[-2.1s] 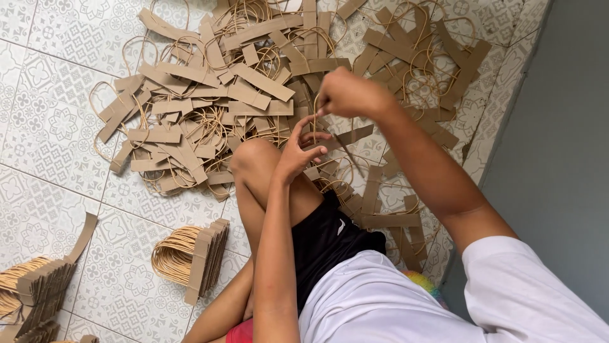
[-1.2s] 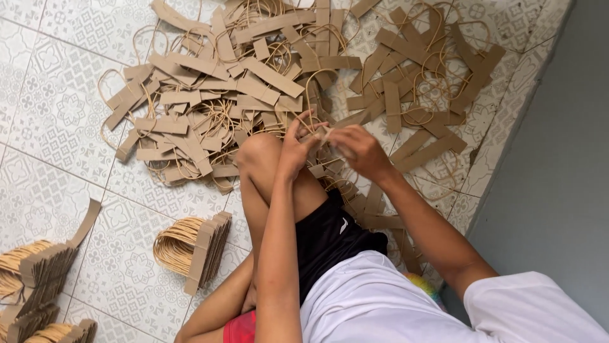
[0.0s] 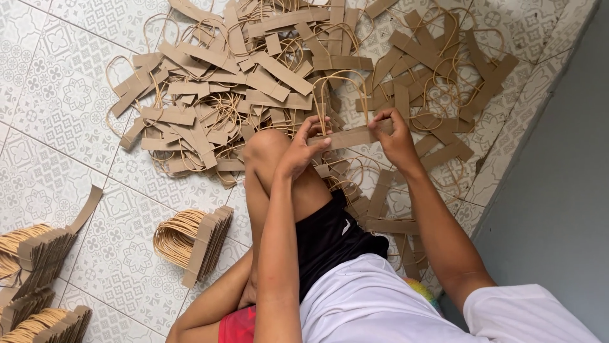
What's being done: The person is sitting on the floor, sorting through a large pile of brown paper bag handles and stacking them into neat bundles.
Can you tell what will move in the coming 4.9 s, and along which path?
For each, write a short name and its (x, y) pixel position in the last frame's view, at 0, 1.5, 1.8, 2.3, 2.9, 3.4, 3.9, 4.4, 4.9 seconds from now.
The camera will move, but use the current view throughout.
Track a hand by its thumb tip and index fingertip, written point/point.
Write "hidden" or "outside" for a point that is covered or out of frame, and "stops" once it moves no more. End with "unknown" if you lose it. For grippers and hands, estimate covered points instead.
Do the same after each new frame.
bunch of brown paper bag handles: (345, 122) (362, 132) (363, 134) (355, 142) (335, 141) (336, 141) (337, 147) (336, 144) (347, 123)
left hand: (331, 140)/(326, 117) (334, 136)/(327, 122) (332, 138)/(324, 122) (320, 127)/(340, 131) (280, 138)/(323, 134) (289, 129)/(329, 131) (299, 128)/(332, 144) (295, 126)/(324, 140) (330, 126)/(334, 125)
right hand: (367, 123)/(375, 121) (375, 111)/(390, 83) (394, 95)/(385, 85) (366, 98)/(370, 96) (364, 110)/(357, 96) (367, 108)/(356, 104) (352, 112)/(358, 118) (372, 95)/(367, 112) (391, 74)/(378, 77)

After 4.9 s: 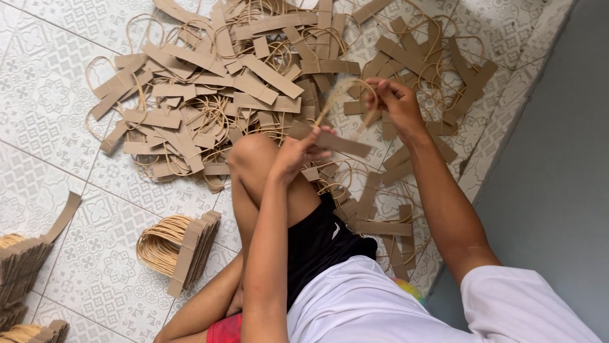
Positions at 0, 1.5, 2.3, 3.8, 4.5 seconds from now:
bunch of brown paper bag handles: (337, 126) (322, 122) (308, 109) (313, 117) (318, 120)
left hand: (320, 128)/(324, 128) (300, 118)/(311, 118) (303, 123)/(292, 115) (312, 129)/(291, 119) (259, 125)/(301, 122)
right hand: (380, 79)/(367, 81) (340, 133)/(337, 129) (363, 134)/(361, 121) (334, 146)/(330, 135) (334, 138)/(325, 129)

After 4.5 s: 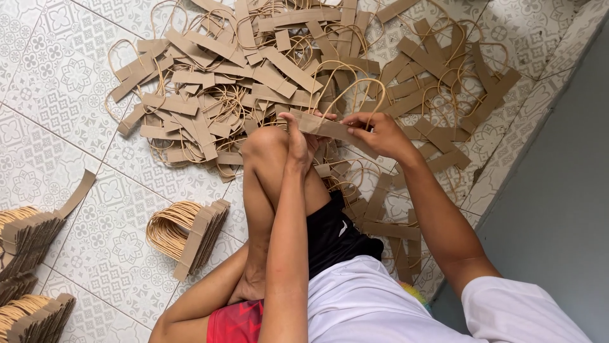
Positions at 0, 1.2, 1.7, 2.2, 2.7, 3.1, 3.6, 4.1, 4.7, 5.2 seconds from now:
bunch of brown paper bag handles: (337, 114) (337, 141) (329, 142) (324, 135) (329, 124) (325, 119) (320, 121) (316, 123) stops
brown paper bag handle: hidden hidden hidden hidden hidden hidden (360, 164) (408, 150) (336, 151) (323, 149)
left hand: (277, 116)/(319, 116) (317, 115)/(327, 104) (286, 109)/(324, 115) (276, 110)/(310, 104) (287, 112)/(325, 111) (292, 107)/(312, 97) (292, 107)/(304, 96) (285, 112)/(296, 102) (276, 115)/(309, 105) (296, 112)/(304, 104)
right hand: (351, 134)/(344, 125) (350, 123)/(354, 120) (351, 117)/(345, 116) (367, 101)/(358, 112) (375, 86)/(365, 97) (377, 102)/(363, 108) (381, 137)/(376, 134) (428, 104)/(424, 104) (351, 99)/(346, 95) (321, 152)/(318, 133)

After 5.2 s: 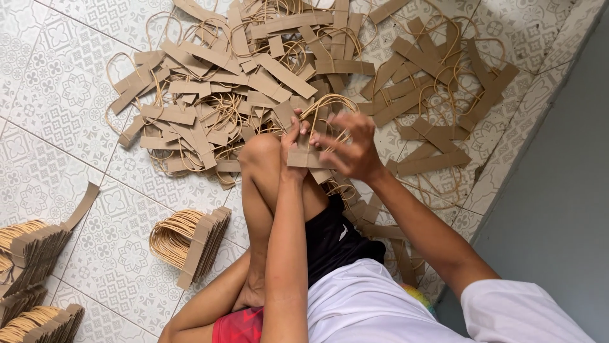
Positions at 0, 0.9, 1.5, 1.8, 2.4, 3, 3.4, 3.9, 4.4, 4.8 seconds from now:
bunch of brown paper bag handles: (310, 131) (311, 126) (316, 119) (340, 113) (339, 110) (327, 150) (327, 150) (319, 139) (309, 132) (309, 133)
brown paper bag handle: hidden hidden (335, 171) (335, 171) (335, 171) hidden hidden hidden (367, 150) (392, 139)
left hand: (291, 117)/(299, 109) (280, 113)/(306, 115) (298, 122)/(296, 111) (312, 126)/(306, 107) (306, 123)/(294, 104) (304, 122)/(318, 139) (307, 122)/(320, 141) (292, 117)/(314, 128) (275, 121)/(297, 123) (273, 123)/(299, 121)
right hand: (316, 156)/(313, 136) (297, 138)/(295, 126) (343, 139)/(344, 133) (372, 121)/(370, 117) (363, 122)/(367, 114) (338, 133)/(337, 108) (342, 125)/(354, 118) (342, 130)/(346, 113) (385, 117)/(380, 115) (419, 92)/(413, 93)

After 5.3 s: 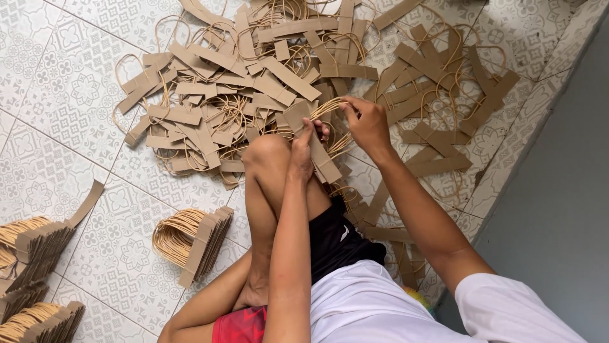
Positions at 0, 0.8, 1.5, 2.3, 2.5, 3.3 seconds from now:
bunch of brown paper bag handles: (322, 136) (325, 116) (346, 107) (350, 108) (348, 108) (329, 116)
left hand: (303, 119)/(318, 124) (305, 122)/(316, 121) (344, 134)/(316, 117) (336, 132)/(323, 121) (322, 127)/(315, 119) (320, 123)/(329, 120)
right hand: (340, 105)/(340, 101) (357, 129)/(355, 123) (361, 127)/(372, 108) (377, 129)/(379, 106) (368, 130)/(373, 109) (353, 130)/(356, 126)

